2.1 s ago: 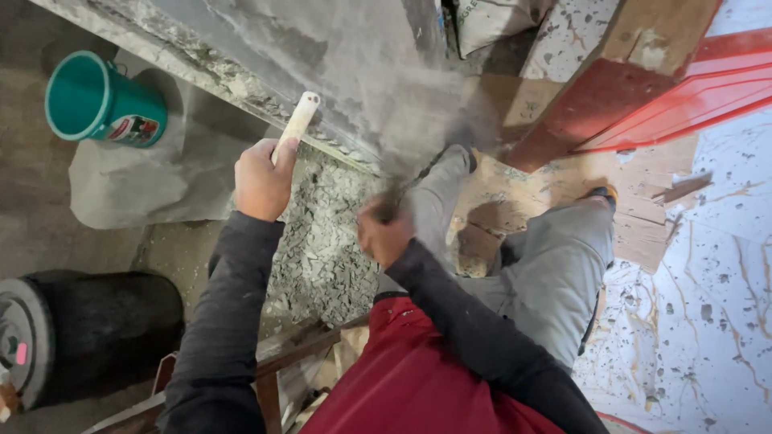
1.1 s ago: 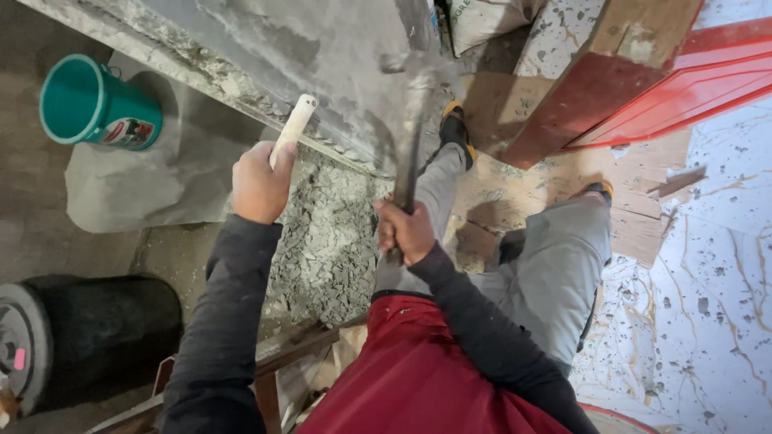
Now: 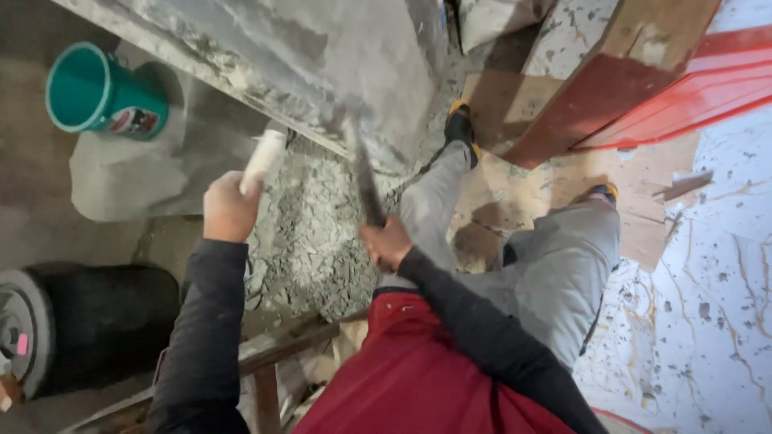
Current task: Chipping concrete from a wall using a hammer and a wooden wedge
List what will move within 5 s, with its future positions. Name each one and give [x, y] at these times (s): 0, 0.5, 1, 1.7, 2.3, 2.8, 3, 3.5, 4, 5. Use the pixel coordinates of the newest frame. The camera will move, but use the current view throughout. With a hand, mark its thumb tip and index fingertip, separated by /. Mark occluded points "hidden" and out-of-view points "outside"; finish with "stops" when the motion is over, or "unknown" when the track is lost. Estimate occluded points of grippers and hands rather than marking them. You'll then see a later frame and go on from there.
claw hammer: [362, 175] [422, 148] [394, 141] [383, 155] [378, 157] [457, 121] [361, 161] [462, 181] [392, 133] [366, 139]
pale wooden wedge stick: [261, 165] [279, 126] [276, 124] [285, 120] [284, 120] [278, 122] [280, 121] [277, 122] [291, 147] [263, 117]
left hand: [261, 180]/[250, 193] [281, 145]/[272, 154] [275, 139]/[270, 150] [281, 135]/[274, 148] [287, 137]/[273, 151] [277, 138]/[266, 152] [279, 136]/[269, 150] [276, 138]/[267, 154] [294, 166]/[279, 169] [266, 135]/[255, 147]
right hand: [362, 229]/[369, 242] [394, 197]/[402, 207] [358, 212]/[368, 219] [353, 219]/[360, 233] [357, 221]/[364, 240] [380, 197]/[390, 211] [348, 216]/[355, 226] [366, 205]/[370, 229] [372, 206]/[378, 211] [340, 216]/[359, 242]

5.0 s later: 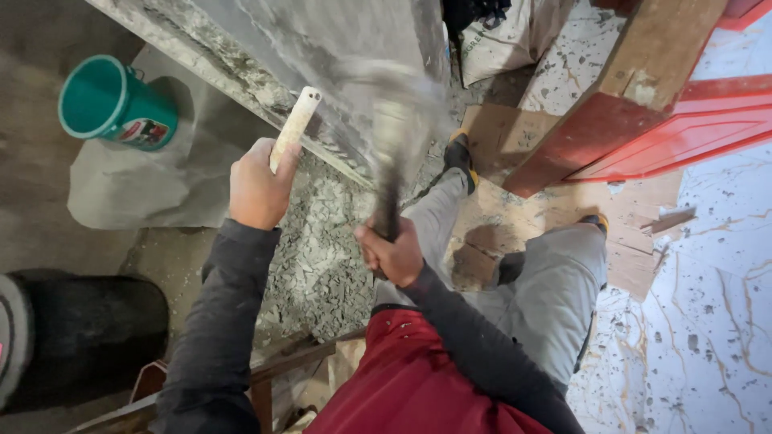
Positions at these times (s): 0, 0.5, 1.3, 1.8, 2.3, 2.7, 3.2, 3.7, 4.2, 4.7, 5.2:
claw hammer: [390, 157] [387, 164] [365, 175] [357, 181] [415, 148] [395, 165] [448, 189] [495, 199] [440, 173] [403, 166] [445, 202]
pale wooden wedge stick: [294, 127] [297, 142] [299, 136] [307, 151] [291, 141] [294, 136] [303, 133] [298, 132] [299, 139] [303, 144] [352, 237]
left hand: [296, 143]/[282, 153] [296, 158]/[282, 167] [301, 152]/[285, 160] [302, 158]/[285, 164] [291, 159]/[275, 165] [293, 153]/[281, 160] [302, 150]/[287, 160] [298, 151]/[284, 160] [298, 154]/[287, 167] [301, 161]/[289, 170] [346, 252]/[356, 260]
right hand: [357, 226]/[372, 252] [369, 227]/[378, 240] [349, 237]/[361, 259] [349, 231]/[356, 250] [382, 209]/[387, 230] [379, 211]/[371, 246] [423, 231]/[377, 233] [448, 245]/[390, 239] [434, 237]/[385, 253] [410, 204]/[385, 236] [405, 245]/[412, 265]

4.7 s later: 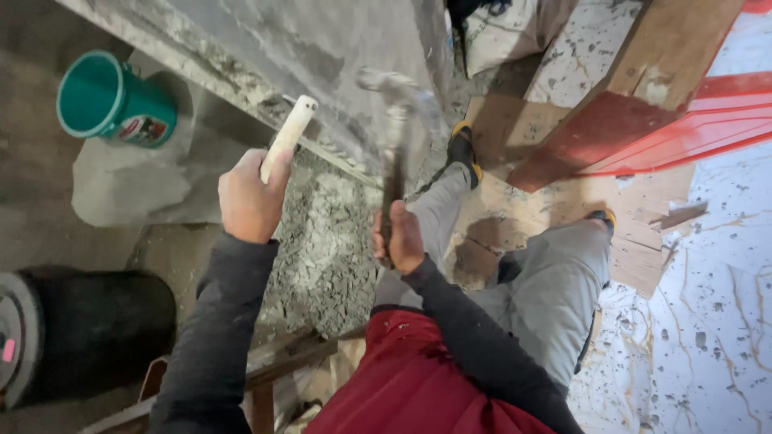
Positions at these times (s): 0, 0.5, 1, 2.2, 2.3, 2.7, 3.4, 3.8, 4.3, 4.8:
claw hammer: [394, 157] [438, 195] [456, 243] [467, 232] [466, 233] [439, 217] [343, 184] [333, 185] [398, 208] [321, 162]
pale wooden wedge stick: [288, 135] [343, 230] [384, 264] [282, 134] [269, 125] [253, 125] [245, 123] [241, 128] [236, 137] [243, 143]
left hand: [286, 153]/[274, 163] [337, 246]/[348, 254] [388, 265]/[398, 268] [281, 165]/[271, 143] [269, 153]/[259, 134] [244, 152]/[240, 134] [237, 156]/[228, 150] [234, 153]/[226, 155] [225, 162]/[211, 164] [230, 165]/[212, 160]
right hand: [402, 196]/[377, 230] [397, 240]/[405, 260] [446, 239]/[457, 247] [454, 233]/[459, 238] [452, 233]/[458, 238] [424, 231]/[430, 236] [310, 221]/[323, 240] [324, 207]/[339, 227] [342, 225]/[349, 232] [320, 195]/[330, 209]

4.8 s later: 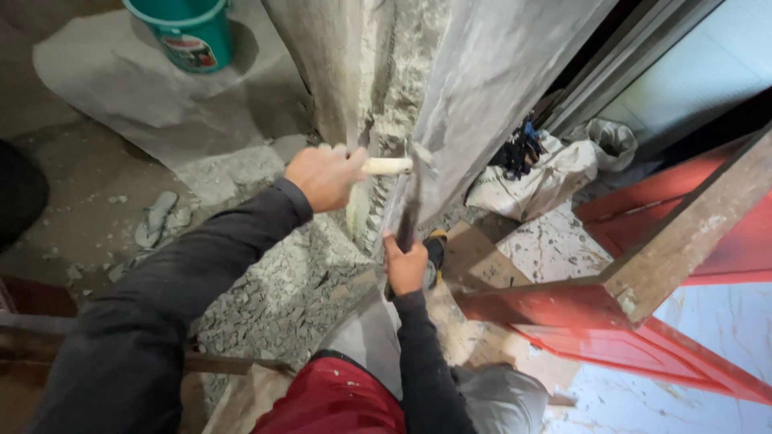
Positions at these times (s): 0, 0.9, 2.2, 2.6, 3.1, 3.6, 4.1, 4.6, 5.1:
claw hammer: [409, 215] [405, 219] [442, 256] [416, 228] [398, 234] [411, 242] [401, 239] [387, 225] [450, 290]
pale wooden wedge stick: [381, 166] [381, 155] [369, 155] [374, 150] [371, 156] [372, 157] [369, 154] [373, 150] [372, 148]
left hand: [358, 174]/[349, 162] [358, 171]/[347, 156] [348, 164]/[336, 147] [353, 167]/[337, 155] [350, 167]/[338, 146] [353, 168]/[342, 149] [352, 167]/[338, 154] [352, 170]/[337, 146] [352, 167]/[338, 146]
right hand: [389, 237]/[389, 253] [387, 242]/[385, 257] [395, 244]/[393, 263] [379, 242]/[378, 259] [372, 249]/[373, 266] [386, 241]/[385, 259] [372, 248]/[368, 271] [371, 247]/[370, 264] [396, 251]/[401, 249]

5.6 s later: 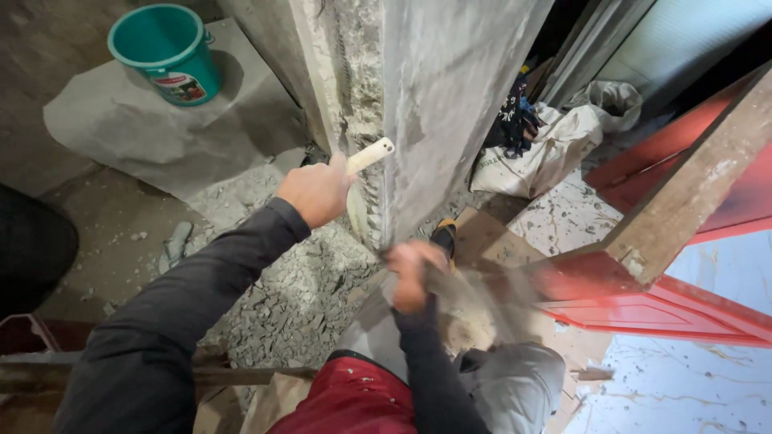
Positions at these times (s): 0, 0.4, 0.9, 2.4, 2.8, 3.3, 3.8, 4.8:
claw hammer: [464, 289] [516, 283] [497, 259] [396, 248] [458, 282] [508, 338] [542, 368] [457, 293]
left hand: [347, 180]/[331, 156] [343, 179]/[329, 160] [344, 179]/[330, 157] [348, 185]/[333, 163] [351, 185]/[333, 170] [349, 186]/[334, 166] [346, 186]/[330, 171] [370, 196]/[354, 185]
right hand: [403, 263]/[395, 262] [426, 261]/[421, 283] [410, 258]/[412, 279] [370, 258]/[373, 286] [387, 259]/[384, 267] [434, 265]/[417, 283] [448, 277]/[427, 294] [438, 300]/[440, 309]

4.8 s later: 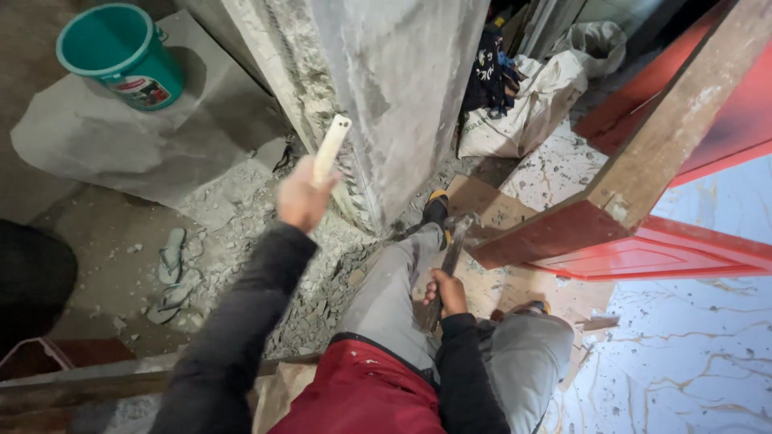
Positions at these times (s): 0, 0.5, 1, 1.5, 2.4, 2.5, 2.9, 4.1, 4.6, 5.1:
claw hammer: [449, 263] [447, 272] [421, 272] [437, 290] [458, 293] [460, 293] [464, 293] [462, 308] [467, 311] [467, 315]
pale wooden wedge stick: [328, 151] [292, 130] [325, 152] [360, 174] [288, 197] [303, 251] [334, 213] [309, 313] [317, 315] [329, 319]
left hand: [343, 178]/[325, 169] [273, 125]/[271, 117] [344, 248]/[333, 228] [353, 205]/[346, 208] [299, 217]/[307, 236] [316, 263]/[320, 273] [345, 229]/[341, 244] [319, 324]/[304, 336] unknown
right hand: [430, 272]/[433, 281] [433, 278]/[435, 286] [416, 271]/[416, 277] [434, 300]/[427, 302] [446, 297]/[447, 305] [446, 297]/[448, 305] [450, 297]/[452, 306] [465, 299]/[461, 304] [468, 297]/[466, 309] [466, 302]/[465, 313]

